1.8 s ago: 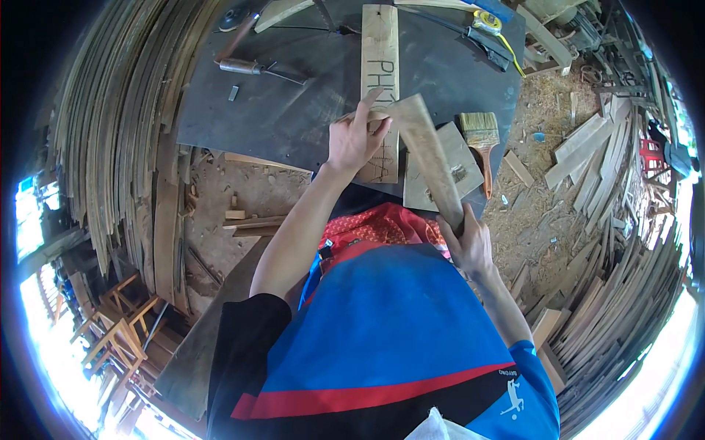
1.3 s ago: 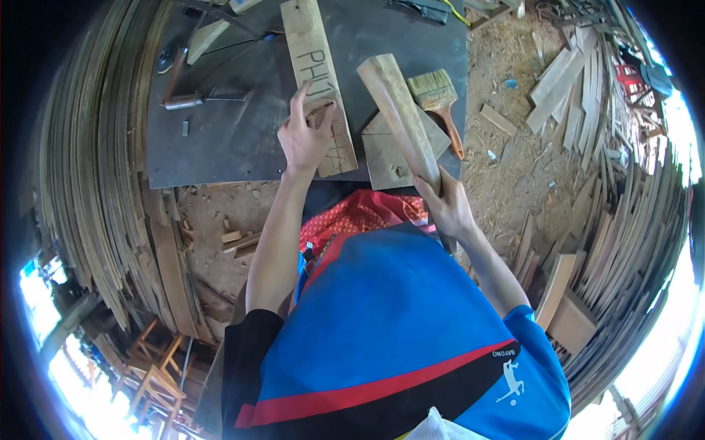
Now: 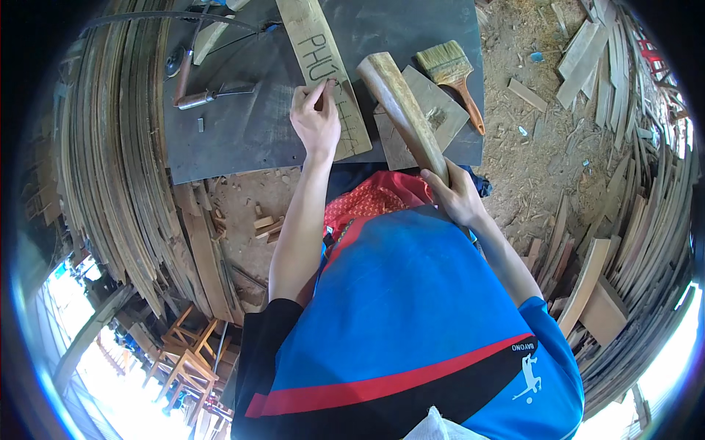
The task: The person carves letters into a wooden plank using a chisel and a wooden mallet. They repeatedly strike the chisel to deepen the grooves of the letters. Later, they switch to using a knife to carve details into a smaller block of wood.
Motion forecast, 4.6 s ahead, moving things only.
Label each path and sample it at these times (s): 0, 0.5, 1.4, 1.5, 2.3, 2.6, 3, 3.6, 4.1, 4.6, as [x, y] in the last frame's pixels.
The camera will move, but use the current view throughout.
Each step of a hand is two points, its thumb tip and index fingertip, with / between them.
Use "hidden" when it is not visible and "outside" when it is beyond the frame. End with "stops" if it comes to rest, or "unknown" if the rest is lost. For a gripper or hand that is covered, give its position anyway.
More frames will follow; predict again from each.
long wooden mallet stick: [408, 121] [399, 114] [403, 110] [411, 96] [418, 103] [396, 104] [403, 91] [413, 94] stops
left hand: [330, 84]/[328, 80] [334, 88]/[331, 85] [339, 91]/[335, 91] [341, 88]/[337, 89] [334, 99]/[317, 79] [344, 116]/[326, 97] [347, 114]/[329, 97] [339, 91]/[338, 80] [319, 90]/[320, 83] [327, 90]/[308, 72]
right hand: [423, 172]/[427, 173] [420, 174]/[434, 167] [429, 160]/[445, 153] [433, 153]/[447, 148] [426, 158]/[434, 153] [419, 159]/[437, 143] [428, 149]/[447, 130] [426, 146]/[440, 144] [422, 146]/[431, 147] [422, 145]/[429, 148]

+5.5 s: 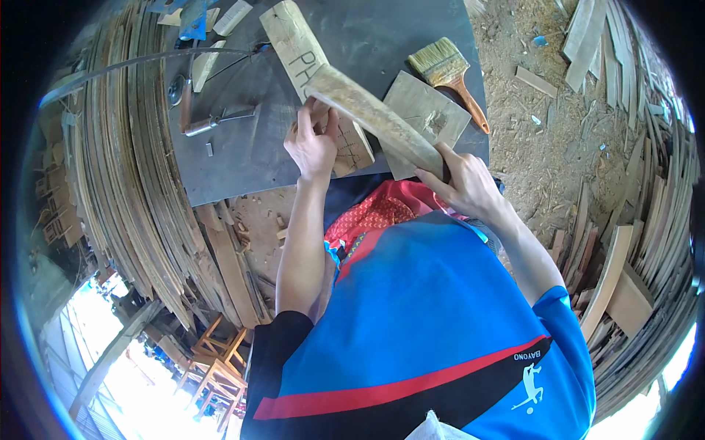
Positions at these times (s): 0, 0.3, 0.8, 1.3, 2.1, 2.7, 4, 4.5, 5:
long wooden mallet stick: [381, 121] [389, 117] [392, 112] [390, 124] [416, 106] [379, 125] [399, 114] [406, 108] [410, 110]
left hand: [334, 108]/[316, 97] [337, 107]/[316, 100] [339, 107]/[317, 103] [341, 112]/[311, 95] [327, 109]/[321, 96] [309, 110]/[308, 100] [341, 117]/[320, 104] [329, 102]/[325, 96] [328, 103]/[325, 99]
right hand: [422, 176]/[436, 160] [431, 173]/[445, 153] [438, 173]/[453, 150] [432, 186]/[451, 165] [445, 173]/[460, 166] [423, 181]/[445, 163] [433, 170]/[451, 153] [426, 160]/[443, 157] [428, 160]/[444, 159]

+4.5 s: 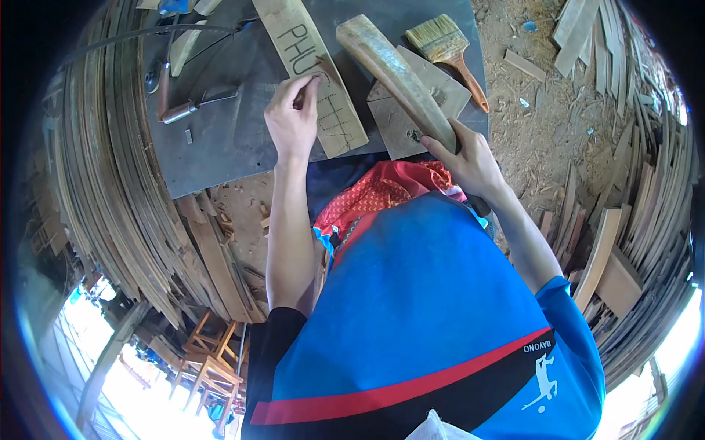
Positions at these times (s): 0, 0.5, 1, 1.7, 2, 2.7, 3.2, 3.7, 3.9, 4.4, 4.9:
long wooden mallet stick: [402, 87] [405, 89] [401, 83] [394, 84] [396, 87] [396, 89] [391, 91] [390, 88] [389, 88] [388, 97] [392, 107]
left hand: [318, 80]/[314, 74] [317, 82]/[314, 78] [320, 73]/[318, 70] [322, 73]/[320, 70] [322, 79]/[322, 75] [323, 80]/[323, 76] [323, 85]/[321, 83] [321, 85]/[321, 80] [324, 85]/[321, 83] [329, 86]/[324, 82] [330, 84]/[328, 83]
right hand: [424, 141]/[440, 138] [426, 141]/[440, 140] [421, 134]/[441, 130] [418, 135]/[443, 131] [422, 140]/[444, 137] [423, 143]/[445, 138] [421, 151]/[438, 140] [422, 146]/[437, 133] [420, 146]/[436, 133] [426, 164]/[438, 141] [427, 168]/[444, 157]

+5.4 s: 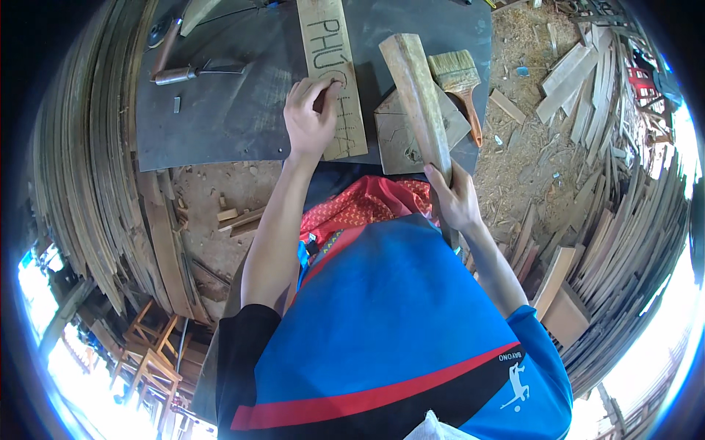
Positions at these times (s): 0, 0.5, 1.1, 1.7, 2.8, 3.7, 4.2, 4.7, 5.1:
long wooden mallet stick: [422, 111] [405, 117] [406, 112] [409, 117] [387, 127] [419, 111] [422, 93] stops
left hand: [335, 85]/[331, 83] [334, 87]/[334, 82] [336, 87]/[333, 84] [336, 89]/[332, 84] [336, 90]/[333, 90] [351, 92]/[346, 87] [354, 89]/[350, 80] [351, 92]/[347, 88] [334, 82]/[329, 84]
right hand: [427, 166]/[432, 172] [416, 181]/[421, 172] [419, 180]/[422, 173] [421, 190]/[429, 187] [415, 195]/[431, 180] [423, 165]/[428, 163] [424, 147]/[431, 159] [419, 152]/[421, 159] [419, 149]/[420, 159]

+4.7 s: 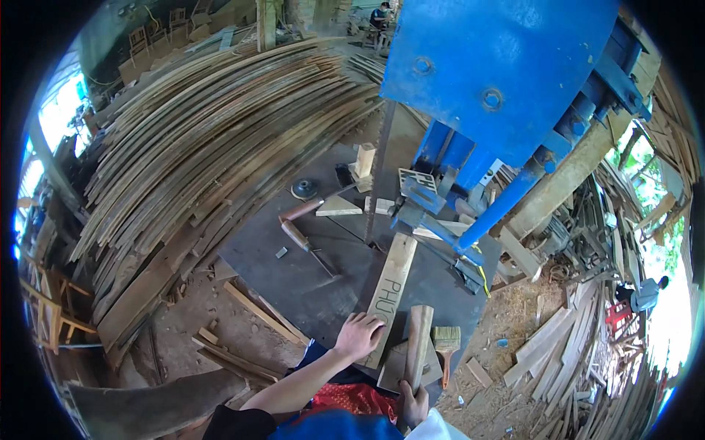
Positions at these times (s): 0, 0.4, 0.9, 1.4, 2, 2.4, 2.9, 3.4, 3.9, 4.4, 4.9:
long wooden mallet stick: [418, 350] [419, 346] [412, 348] [412, 347] [410, 345] [408, 344] [400, 355] [406, 360] [420, 362] [409, 368] [412, 363]
right hand: [403, 383]/[401, 389] [405, 380]/[402, 387] [407, 378]/[401, 389] [408, 378]/[401, 389] [406, 377]/[397, 391] [400, 374]/[392, 384] [396, 395]/[410, 391] [401, 399]/[416, 399] [409, 399]/[413, 401] [396, 403]/[407, 403] [401, 400]/[408, 397]

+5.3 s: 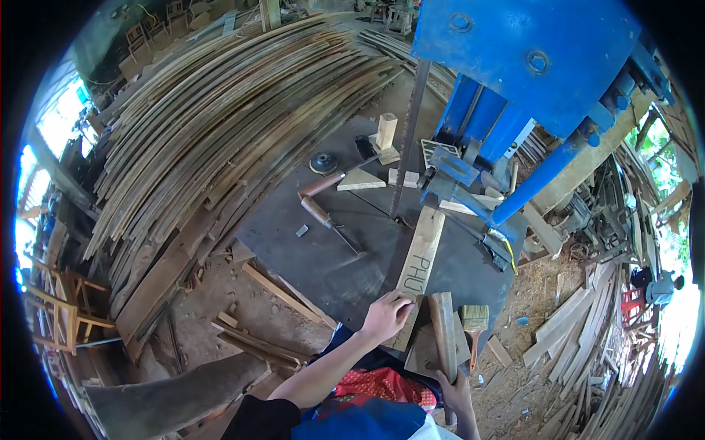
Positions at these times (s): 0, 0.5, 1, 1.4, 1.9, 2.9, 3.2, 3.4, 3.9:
long wooden mallet stick: [445, 338] [439, 337] [441, 341] [439, 341] [439, 336] [428, 340] [439, 334] [425, 347] [433, 346]
right hand: [437, 373]/[444, 370] [429, 374]/[432, 374] [429, 376]/[430, 377] [428, 379]/[429, 379] [430, 382]/[435, 379] [425, 384]/[437, 385] [432, 378]/[435, 383] [420, 387]/[421, 387] [426, 385]/[425, 388]

